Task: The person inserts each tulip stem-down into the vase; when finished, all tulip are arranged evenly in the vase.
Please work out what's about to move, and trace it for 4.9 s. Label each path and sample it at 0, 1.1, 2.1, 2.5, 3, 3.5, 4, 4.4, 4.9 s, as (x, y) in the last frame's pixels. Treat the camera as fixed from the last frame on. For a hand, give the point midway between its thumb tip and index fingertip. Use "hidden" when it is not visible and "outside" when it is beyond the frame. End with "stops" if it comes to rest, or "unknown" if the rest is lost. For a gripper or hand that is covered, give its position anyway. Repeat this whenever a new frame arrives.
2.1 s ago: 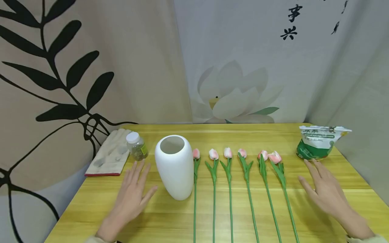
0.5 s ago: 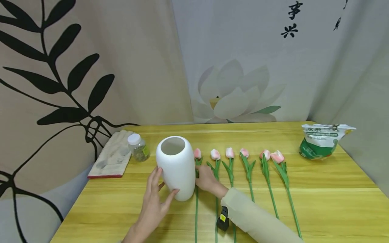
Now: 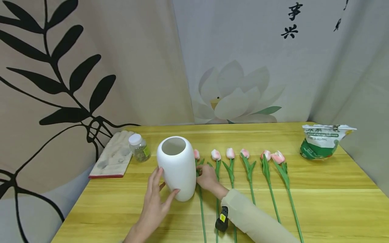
pink tulip with green stem: (200, 181) (201, 161) (204, 102) (208, 67) (202, 73) (185, 116) (170, 135) stops
right hand: (192, 173) (196, 153) (198, 95) (203, 57) (194, 65) (178, 122) (172, 146) (173, 147) (199, 139)

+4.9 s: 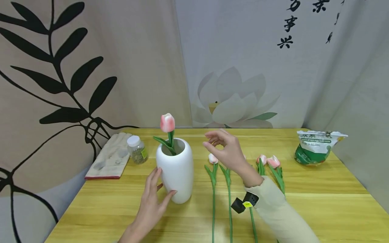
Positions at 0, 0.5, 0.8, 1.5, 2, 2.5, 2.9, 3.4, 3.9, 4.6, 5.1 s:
pale pink tulip with green stem: (214, 185) (214, 185) (213, 185) (211, 185) (211, 172) (216, 141) (228, 105) (246, 74) (205, 102) (181, 133) (176, 140)
right hand: (200, 141) (212, 174) (207, 179) (205, 178) (204, 165) (209, 132) (226, 97) (242, 72) (201, 98) (175, 143) (174, 150)

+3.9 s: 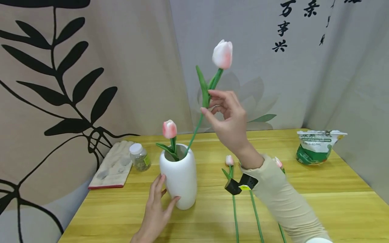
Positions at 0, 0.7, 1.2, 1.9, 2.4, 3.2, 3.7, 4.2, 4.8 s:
pale pink tulip with green stem: (205, 106) (183, 138) (178, 144) (172, 150) stops
pale pink tulip with green stem: (232, 182) (232, 182) (232, 182) (232, 182) (232, 182) (231, 183) (230, 175) (227, 128) (242, 69)
right hand: (202, 102) (178, 147) (177, 154) (216, 160) (233, 171) (224, 177) (225, 171) (229, 124) (246, 59)

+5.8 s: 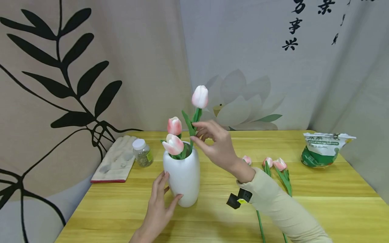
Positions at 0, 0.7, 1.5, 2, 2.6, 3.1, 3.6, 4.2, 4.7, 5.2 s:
pink tulip with green stem: (247, 162) (247, 162) (247, 162) (249, 184) (248, 186) (248, 165) (235, 140) (234, 78) (207, 108) (189, 136)
right hand: (189, 132) (186, 149) (237, 160) (243, 176) (240, 177) (240, 159) (231, 134) (236, 69) (203, 104) (184, 143)

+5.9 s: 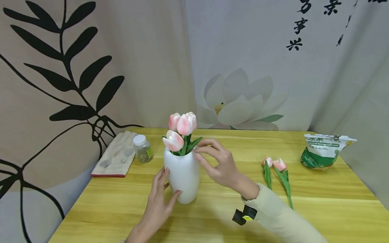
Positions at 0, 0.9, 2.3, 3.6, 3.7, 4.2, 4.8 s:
pink tulip with green stem: (269, 182) (269, 182) (267, 187) (240, 90) (238, 80) (216, 94) (193, 134)
right hand: (193, 154) (263, 168) (257, 179) (237, 77) (237, 68) (213, 84) (188, 142)

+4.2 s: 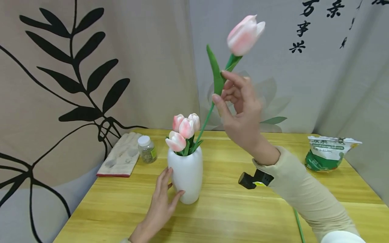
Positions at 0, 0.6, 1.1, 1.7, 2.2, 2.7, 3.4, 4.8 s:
pink tulip with green stem: (217, 95) (196, 134) (193, 139) stops
pink tulip with green stem: (297, 216) (297, 216) (297, 216) (297, 216) (297, 216) (291, 187) (287, 186) hidden
right hand: (214, 86) (190, 142) (190, 153) (234, 152) (283, 158) (285, 183) (280, 182) unknown

